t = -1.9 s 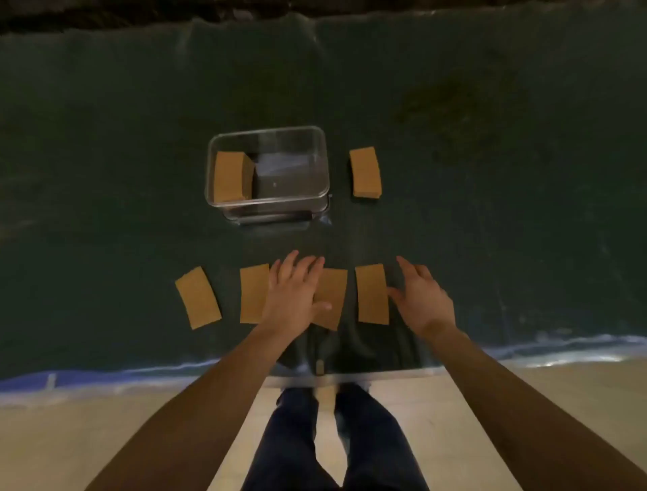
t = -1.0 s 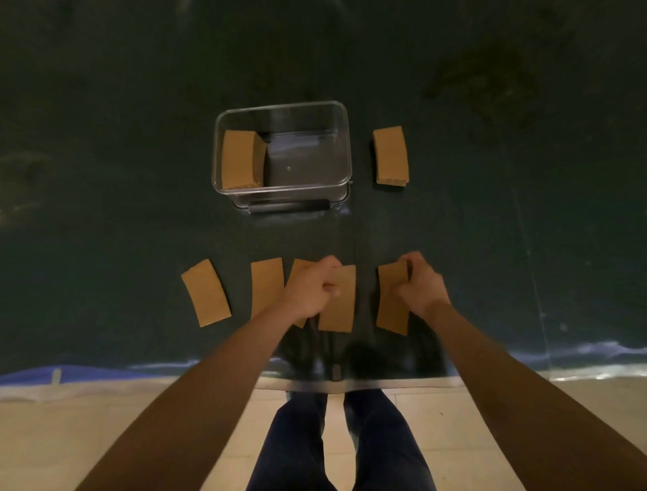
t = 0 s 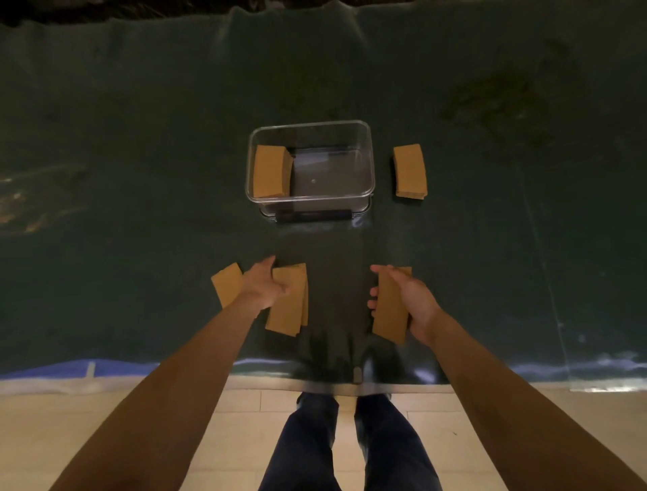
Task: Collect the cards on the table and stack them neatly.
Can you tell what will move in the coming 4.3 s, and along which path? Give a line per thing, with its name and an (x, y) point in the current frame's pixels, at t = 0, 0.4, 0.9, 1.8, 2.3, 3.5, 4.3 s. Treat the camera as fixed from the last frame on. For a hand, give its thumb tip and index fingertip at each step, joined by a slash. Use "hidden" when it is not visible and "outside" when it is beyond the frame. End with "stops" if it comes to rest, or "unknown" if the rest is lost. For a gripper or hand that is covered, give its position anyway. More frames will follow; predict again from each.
brown cardboard card: (227, 282) (227, 282) (227, 282) (227, 282) (227, 282) (227, 282) (253, 299)
brown cardboard card: (304, 296) (302, 296) (363, 294) hidden hidden hidden hidden
brown cardboard card: (287, 301) (283, 299) (335, 291) (344, 286) (342, 294) (324, 264) (317, 278)
brown cardboard card: (391, 305) (388, 310) (362, 335) hidden hidden hidden hidden
left hand: (288, 289)/(272, 257) (281, 285)/(276, 264) (334, 282)/(335, 261) (347, 331)/(342, 222) (349, 332)/(369, 218) (265, 281)/(245, 225) (247, 278)/(252, 273)
right hand: (384, 269)/(369, 272) (382, 274)/(368, 278) (337, 266)/(326, 279) (316, 273)/(327, 238) (314, 255)/(307, 240) (314, 224)/(299, 248) (303, 238)/(294, 268)

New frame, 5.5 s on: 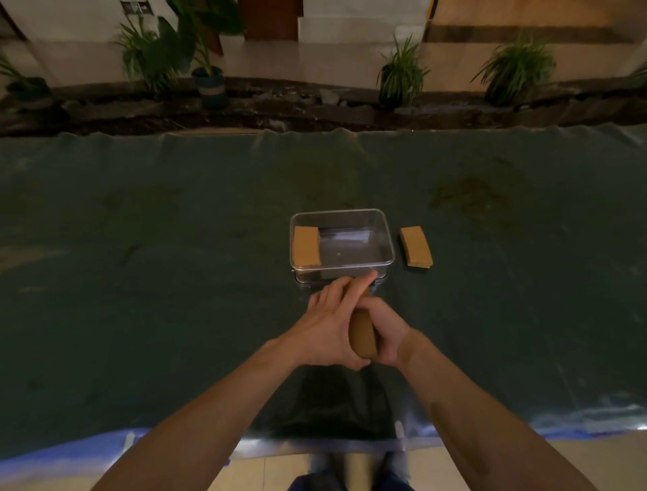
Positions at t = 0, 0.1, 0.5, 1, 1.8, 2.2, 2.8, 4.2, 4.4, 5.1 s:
brown cardboard card: (363, 332) (364, 328) (374, 328) (404, 312) (473, 230) (464, 223) (425, 235) hidden hidden hidden
stack of brown cardboard cards: (416, 247) (416, 247) (416, 247) (416, 247) (416, 247) (416, 247) hidden (424, 247) (429, 254) (316, 324)
left hand: (367, 364)/(375, 269) (370, 367)/(381, 271) (377, 366)/(399, 273) (402, 350)/(442, 265) (470, 262)/(500, 190) (477, 228)/(431, 193) (418, 240)/(424, 236) (421, 248)/(420, 252) (424, 259)/(424, 264) (315, 351)/(296, 302)
right hand: (340, 292)/(326, 297) (352, 283)/(333, 295) (368, 264)/(344, 284) (415, 239)/(372, 263) (475, 208)/(462, 221) (466, 227)/(464, 227) (435, 236)/(430, 237) (424, 248)/(429, 247) (432, 259)/(436, 251) (327, 338)/(321, 313)

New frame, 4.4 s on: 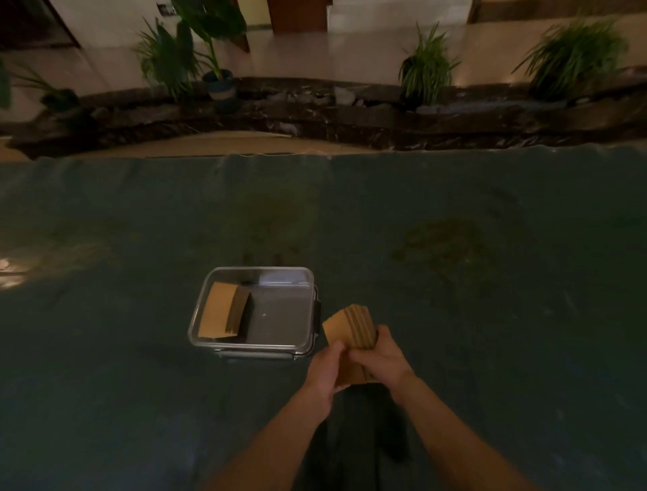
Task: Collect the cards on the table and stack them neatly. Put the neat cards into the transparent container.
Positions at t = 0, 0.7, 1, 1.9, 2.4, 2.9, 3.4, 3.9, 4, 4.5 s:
stack of brown cardboard cards: (351, 340) (176, 434) (136, 441) (166, 432) (172, 429) (165, 431) (166, 437) (191, 438) stops
left hand: (343, 346)/(349, 348) (166, 470)/(168, 396) (129, 465)/(135, 420) (57, 420)/(56, 388) (133, 441)/(150, 400) (130, 429)/(136, 391) (158, 456)/(147, 396) (170, 458)/(179, 403) stops
right hand: (345, 354)/(362, 336) (182, 456)/(183, 421) (148, 453)/(150, 424) (170, 448)/(182, 415) (174, 448)/(185, 415) (171, 447)/(183, 408) (174, 454)/(184, 423) (204, 454)/(217, 402) (224, 446)/(250, 403) (193, 464)/(231, 418)

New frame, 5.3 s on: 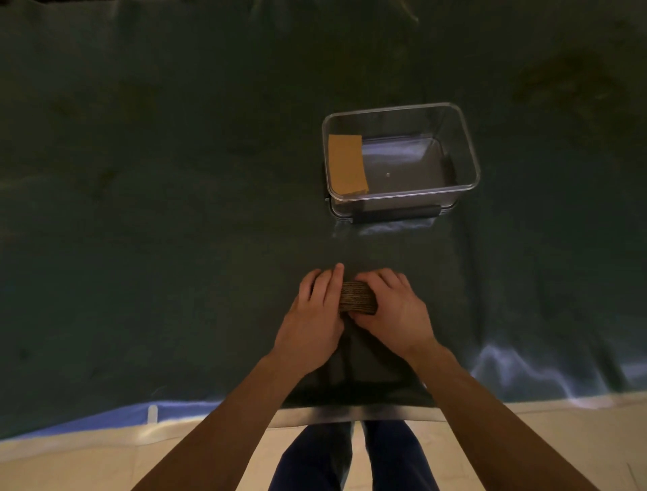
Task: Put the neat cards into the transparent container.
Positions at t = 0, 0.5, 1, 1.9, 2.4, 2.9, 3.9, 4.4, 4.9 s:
stack of brown cardboard cards: (354, 297) (340, 297) (340, 294) (348, 299) (347, 300) (346, 297) (347, 297) (340, 278) (400, 224)
left hand: (340, 318)/(336, 263) (316, 308)/(303, 279) (329, 322)/(316, 279) (331, 320)/(324, 290) (333, 322)/(325, 291) (334, 313)/(324, 287) (358, 320)/(349, 281) (352, 305)/(362, 286) (451, 202)/(380, 157)
right hand: (352, 314)/(356, 278) (350, 317)/(356, 278) (350, 314)/(359, 279) (365, 318)/(367, 282) (364, 318)/(364, 280) (360, 316)/(363, 278) (342, 312)/(353, 282) (330, 320)/(346, 283) (375, 266)/(394, 215)

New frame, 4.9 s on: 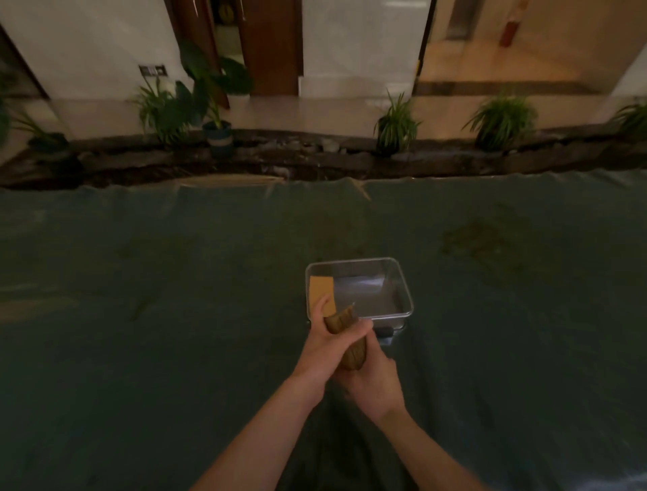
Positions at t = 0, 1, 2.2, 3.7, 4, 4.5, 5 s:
stack of brown cardboard cards: (347, 337) (461, 291) (430, 257) (382, 256) (384, 257) (380, 267) (383, 295)
left hand: (368, 323)/(334, 296) (489, 261)/(466, 256) (449, 303)/(428, 215) (392, 255)/(379, 254) (389, 247)/(379, 252) (380, 262)/(375, 266) (383, 290)/(370, 290)
right hand: (333, 367)/(345, 331) (448, 297)/(443, 247) (413, 247)/(403, 231) (382, 243)/(380, 237) (383, 244)/(382, 246) (390, 248)/(394, 250) (400, 272)/(399, 273)

